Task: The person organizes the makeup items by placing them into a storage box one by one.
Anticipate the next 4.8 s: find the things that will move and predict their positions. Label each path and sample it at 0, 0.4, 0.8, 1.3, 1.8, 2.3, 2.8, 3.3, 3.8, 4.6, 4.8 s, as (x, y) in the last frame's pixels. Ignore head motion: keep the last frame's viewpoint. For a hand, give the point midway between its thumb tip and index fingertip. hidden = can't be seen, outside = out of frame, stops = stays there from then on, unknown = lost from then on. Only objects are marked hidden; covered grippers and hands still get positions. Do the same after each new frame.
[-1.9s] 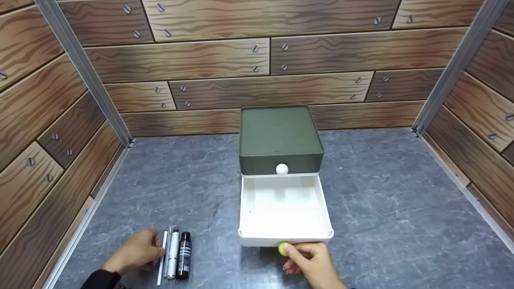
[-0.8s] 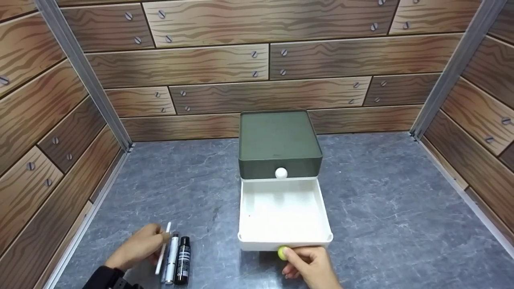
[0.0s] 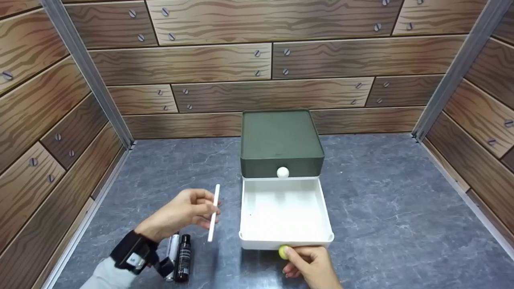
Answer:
thin white makeup pencil: (214, 213) (234, 206) (262, 210) (289, 212) (293, 213) (295, 215) stops
left hand: (227, 209) (247, 203) (271, 207) (297, 211) (301, 212) (303, 215) (281, 203) (210, 203) (182, 238) (178, 248) (177, 245)

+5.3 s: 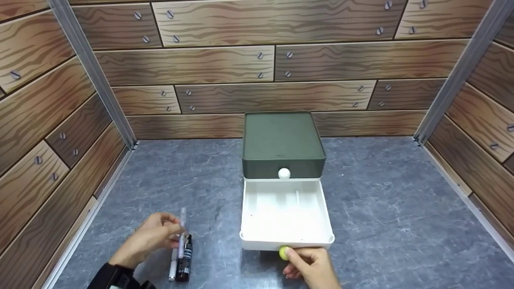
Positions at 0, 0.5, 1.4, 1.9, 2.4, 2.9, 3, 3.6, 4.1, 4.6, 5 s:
translucent lavender makeup pen: (181, 233) (213, 213) (262, 212) (278, 213) (280, 217) (279, 217) (278, 217) (268, 208) stops
left hand: (192, 228) (224, 209) (272, 206) (287, 209) (288, 216) (287, 216) (287, 215) (276, 130) (264, 147) stops
right hand: (291, 254) (291, 254) (291, 255) (291, 255) (291, 255) (291, 254) (291, 255) (290, 255) (291, 255) (293, 249) (291, 231)

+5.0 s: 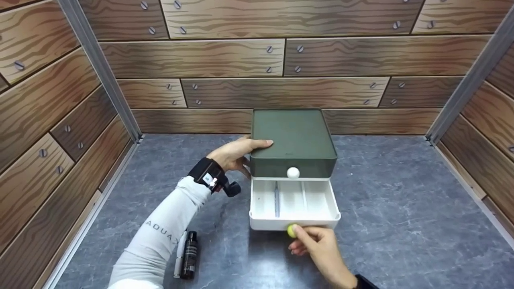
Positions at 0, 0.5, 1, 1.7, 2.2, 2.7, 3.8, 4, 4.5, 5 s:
white drawer with lime knob: (294, 204) (292, 194) (290, 185) stops
lime green drawer with dark knob: hidden hidden (287, 200) (287, 200) (288, 200) (288, 206) (289, 224) (290, 228) stops
left hand: (276, 146) (277, 148) (276, 147) (276, 146) (275, 146) (273, 146) (274, 145) (274, 145) (274, 145) (245, 164)
right hand: (298, 232) (296, 212) (295, 194) (297, 206) (291, 207) (292, 221) (295, 262) (295, 268) (294, 270) (292, 270)

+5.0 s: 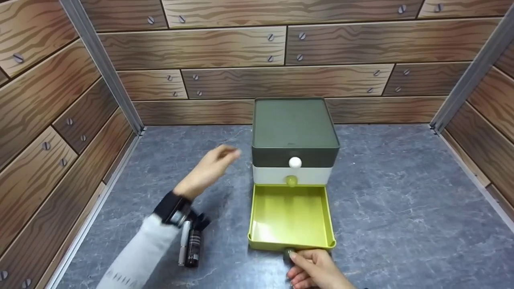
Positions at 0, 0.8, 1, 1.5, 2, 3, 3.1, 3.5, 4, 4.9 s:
silver-white makeup tube: (184, 243) (184, 243) (184, 243) (184, 244) (180, 224) (248, 214) (252, 214) (270, 212) stops
left hand: (247, 154) (205, 217) (201, 220) (195, 234) (191, 215) (256, 208) (260, 208) (277, 208) (280, 210) (264, 201)
right hand: (294, 258) (341, 206) (343, 194) (332, 197) (331, 200) (331, 203) (330, 204) (330, 204) (331, 204) (348, 208)

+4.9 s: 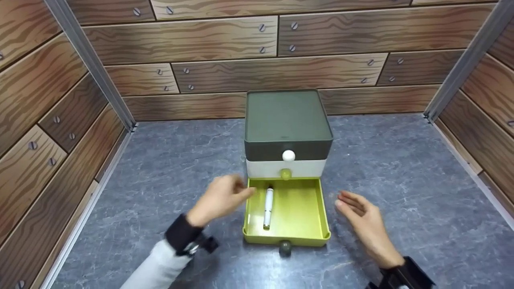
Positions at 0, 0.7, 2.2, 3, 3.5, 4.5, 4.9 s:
small black bottle: (185, 236) (185, 236) (224, 215) (272, 208) (293, 207) (301, 212) (286, 201)
left hand: (258, 195) (204, 219) (244, 196) (284, 195) (304, 197) (307, 202) (292, 176)
right hand: (343, 199) (331, 236) (286, 249) stops

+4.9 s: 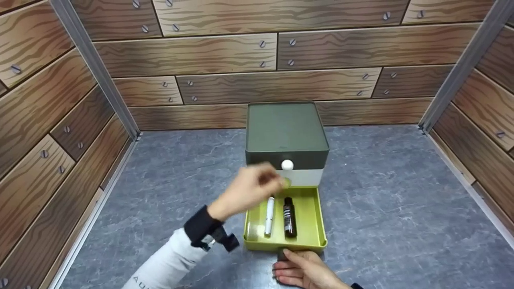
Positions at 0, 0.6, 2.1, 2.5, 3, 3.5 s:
lime green drawer with dark knob: (285, 218) (285, 218) (285, 212) (284, 207) (285, 202) (284, 194)
left hand: (290, 184) (261, 130) (268, 138) stops
right hand: (288, 254) (287, 255) (289, 240) (287, 229) (290, 217) (289, 203)

